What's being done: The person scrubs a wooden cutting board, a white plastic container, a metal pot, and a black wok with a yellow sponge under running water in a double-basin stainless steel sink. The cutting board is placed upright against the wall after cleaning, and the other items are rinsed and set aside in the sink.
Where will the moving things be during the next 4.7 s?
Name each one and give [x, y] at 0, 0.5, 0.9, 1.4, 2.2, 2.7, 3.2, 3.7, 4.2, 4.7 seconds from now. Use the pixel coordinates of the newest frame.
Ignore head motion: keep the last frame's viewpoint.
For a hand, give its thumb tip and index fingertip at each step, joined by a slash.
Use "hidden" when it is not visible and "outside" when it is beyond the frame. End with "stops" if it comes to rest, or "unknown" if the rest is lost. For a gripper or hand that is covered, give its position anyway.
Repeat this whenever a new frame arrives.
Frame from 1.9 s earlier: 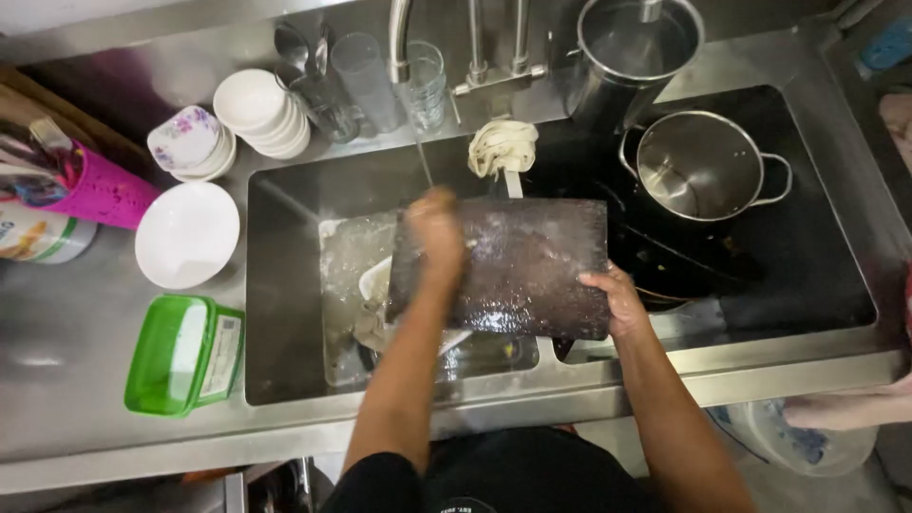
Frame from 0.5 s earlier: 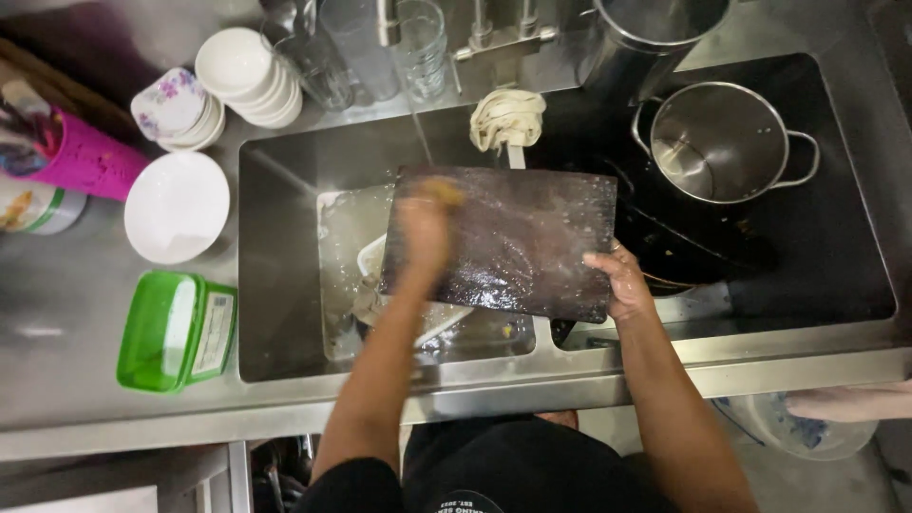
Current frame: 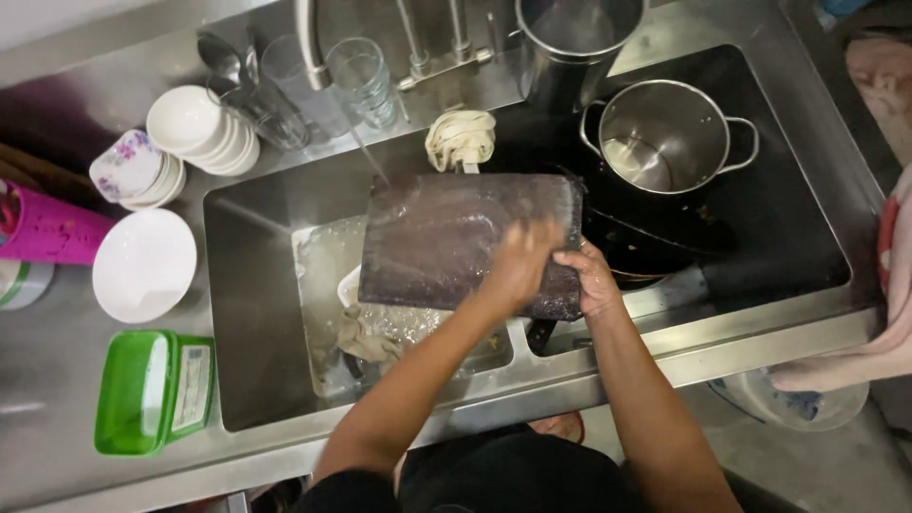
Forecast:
dark rectangular wooden cutting board: [470, 244] [457, 253] [458, 244] [463, 267] [468, 262] [476, 245] [476, 244] [463, 247] [456, 232] [464, 231]
yellow sponge: [547, 231] [511, 162] [526, 183] [571, 200] [496, 193] [383, 168] [370, 178] [328, 269] [477, 273] [357, 194]
left hand: [554, 236]/[552, 239] [505, 171]/[513, 147] [527, 204]/[542, 183] [564, 205]/[579, 189] [500, 221]/[504, 195] [377, 163]/[379, 162] [383, 177]/[381, 167] [336, 272]/[326, 275] [486, 296]/[481, 294] [376, 210]/[351, 197]
right hand: [555, 259]/[558, 236] [535, 260]/[538, 239] [515, 284]/[529, 263] [546, 309]/[552, 268] [549, 252]/[562, 247] [562, 245]/[576, 246] [561, 245]/[572, 247] [542, 254]/[556, 257] [535, 238]/[551, 239] [545, 245]/[553, 227]

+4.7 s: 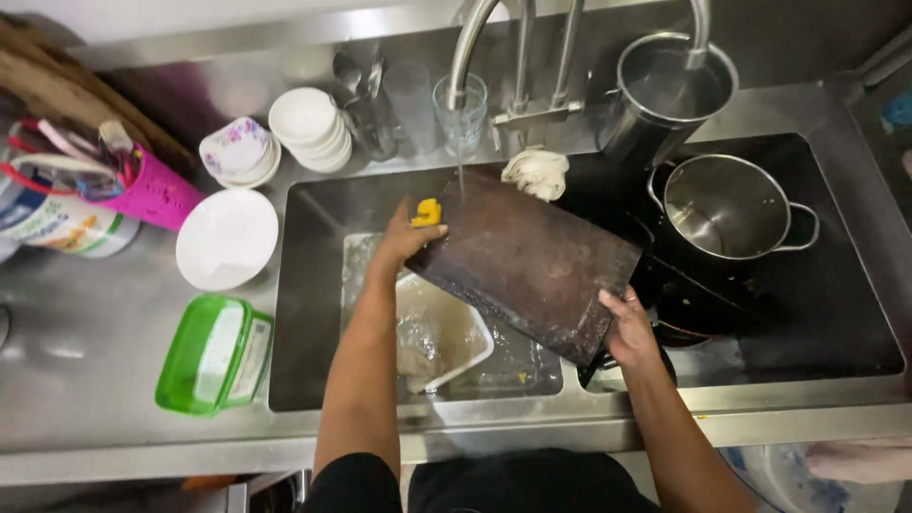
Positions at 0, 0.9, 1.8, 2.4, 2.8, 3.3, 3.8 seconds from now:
dark rectangular wooden cutting board: [523, 265] [367, 226] [512, 202] [515, 197] [509, 250] [507, 194] [415, 186]
yellow sponge: [426, 214] [240, 250] [400, 233] [209, 314] [227, 354] stops
left hand: [443, 231]/[420, 216] [273, 258]/[236, 241] [410, 231]/[412, 235] [247, 309]/[219, 290] [396, 246]/[435, 250] [395, 180]/[394, 153] [319, 150]/[298, 119]
right hand: [601, 291]/[609, 276] [460, 178]/[465, 194] [565, 156]/[565, 133] [549, 162]/[550, 127] [532, 273]/[495, 263] [620, 252]/[647, 181] [531, 204]/[518, 208]

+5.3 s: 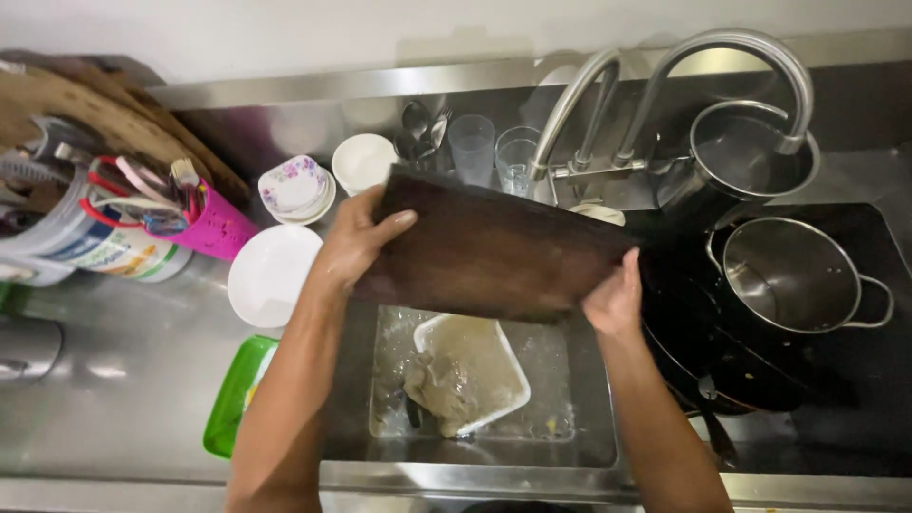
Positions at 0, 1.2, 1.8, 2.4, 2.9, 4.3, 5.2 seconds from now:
dark rectangular wooden cutting board: [487, 249] [470, 281] [486, 274] [605, 293] [584, 328] outside [44, 82]
light rounded wooden board: [86, 114] [86, 114] [86, 114] [86, 114] [86, 114] outside outside
left hand: [415, 218]/[409, 192] [355, 321]/[366, 305] [402, 249]/[388, 237] [654, 281]/[646, 222] [452, 213]/[464, 228] [102, 94]/[69, 79] [69, 101]/[6, 81]
right hand: [629, 254]/[590, 235] [588, 225]/[585, 235] [615, 264]/[596, 257] [699, 327]/[699, 270] [686, 374]/[675, 316] [172, 47]/outside [117, 100]/[120, 84]

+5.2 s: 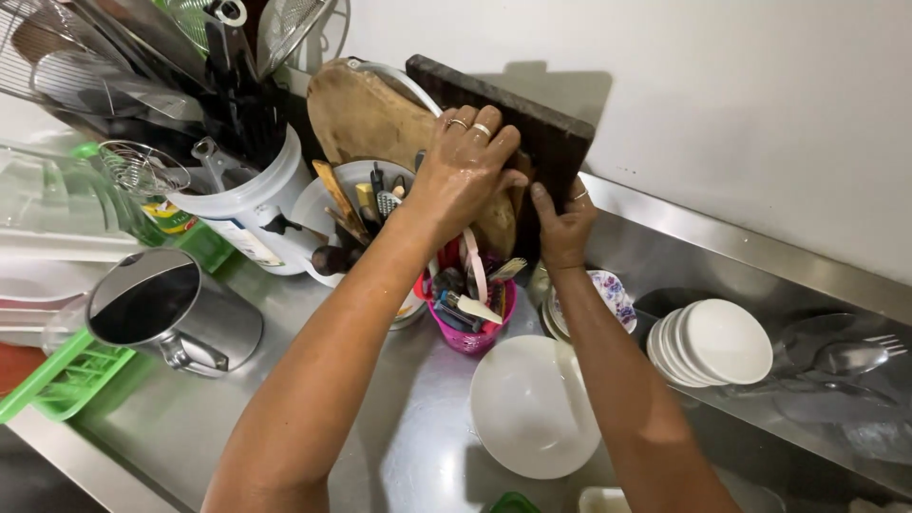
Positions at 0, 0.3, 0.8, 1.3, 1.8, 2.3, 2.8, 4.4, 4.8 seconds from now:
dark rectangular wooden cutting board: [513, 150] [491, 133] [477, 114] [545, 255] stops
white plastic container: [604, 500] [604, 500] [604, 500] [604, 500] [604, 500] [604, 500] [604, 500] outside outside
light rounded wooden board: [392, 140] [396, 129] [404, 126] [562, 274] stops
left hand: [533, 183]/[507, 144] [535, 178]/[510, 142] [526, 162]/[517, 121] [682, 333]/[702, 304] outside outside outside outside outside
right hand: [536, 185]/[548, 174] [536, 182]/[563, 149] [542, 211]/[533, 212] [815, 465]/[802, 481] outside outside outside outside outside

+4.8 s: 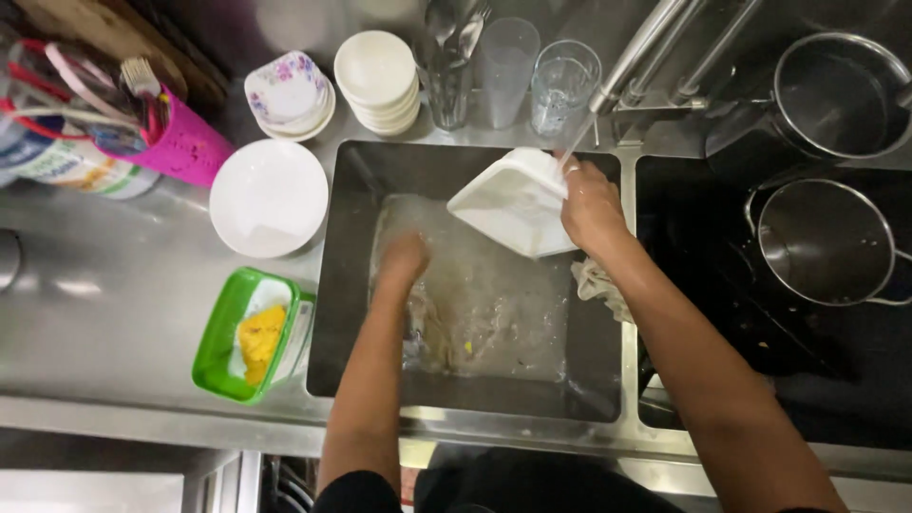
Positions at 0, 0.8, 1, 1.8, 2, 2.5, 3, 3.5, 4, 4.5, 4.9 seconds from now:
yellow sponge: [259, 341] [259, 341] [259, 341] [256, 300] [233, 289] [601, 235] [676, 267] [627, 240] [609, 332] [577, 200] [718, 263]
white plastic container: [516, 204] [520, 207] [523, 211] [506, 225] [511, 226] [527, 246] [593, 273] [592, 279] [600, 284] [607, 269] [628, 248]
soaked beige rag: [439, 331] [463, 306] [504, 319] stops
left hand: [420, 256]/[415, 247] [449, 299]/[448, 269] [441, 266]/[440, 252] [248, 315]/[254, 303] [219, 296]/[221, 278] [589, 255]/[600, 246] [670, 267]/[673, 262] [616, 250]/[622, 231] [607, 398]/[604, 344] [576, 247]/[570, 200] [694, 296]/[706, 263]
right hand: [569, 193]/[559, 154] [558, 194]/[574, 170] [560, 196]/[582, 171] [568, 218]/[579, 211] [576, 221]/[583, 217] [605, 248]/[617, 236] [676, 304]/[690, 289] [674, 312]/[689, 295] [689, 305]/[702, 285] [732, 289]/[717, 280] [759, 251]/[737, 251]

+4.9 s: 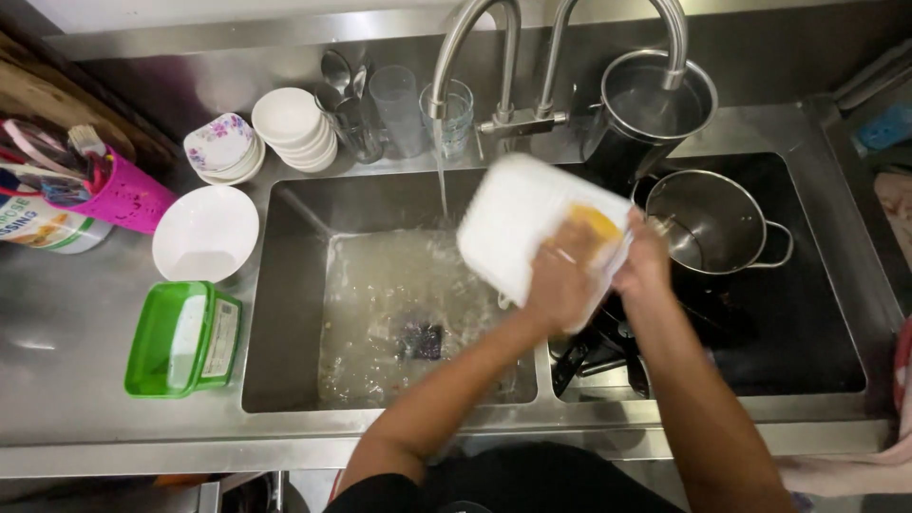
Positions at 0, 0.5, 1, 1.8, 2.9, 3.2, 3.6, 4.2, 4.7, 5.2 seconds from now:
yellow sponge: [594, 225] [614, 278] [595, 203] [517, 284] [173, 368] stops
white plastic container: [544, 239] [542, 259] [518, 259] [497, 226] [437, 211] [455, 208] [460, 191] [534, 187] [474, 227] [391, 214]
left hand: [583, 258]/[586, 228] [609, 303]/[601, 271] [592, 219]/[583, 216] [507, 298]/[521, 294] [352, 193]/[364, 193] [373, 178]/[383, 181] [371, 156]/[384, 164] [456, 127]/[468, 151] [393, 207]/[402, 194] [330, 217]/[299, 181]
right hand: [641, 214]/[628, 219] [644, 244]/[632, 249] [612, 198]/[596, 220] [560, 165]/[559, 177] [504, 147]/[511, 161] [412, 153]/[427, 146] [435, 150]/[456, 131] [530, 172]/[550, 133] [448, 270]/[446, 253] [489, 248]/[488, 233]

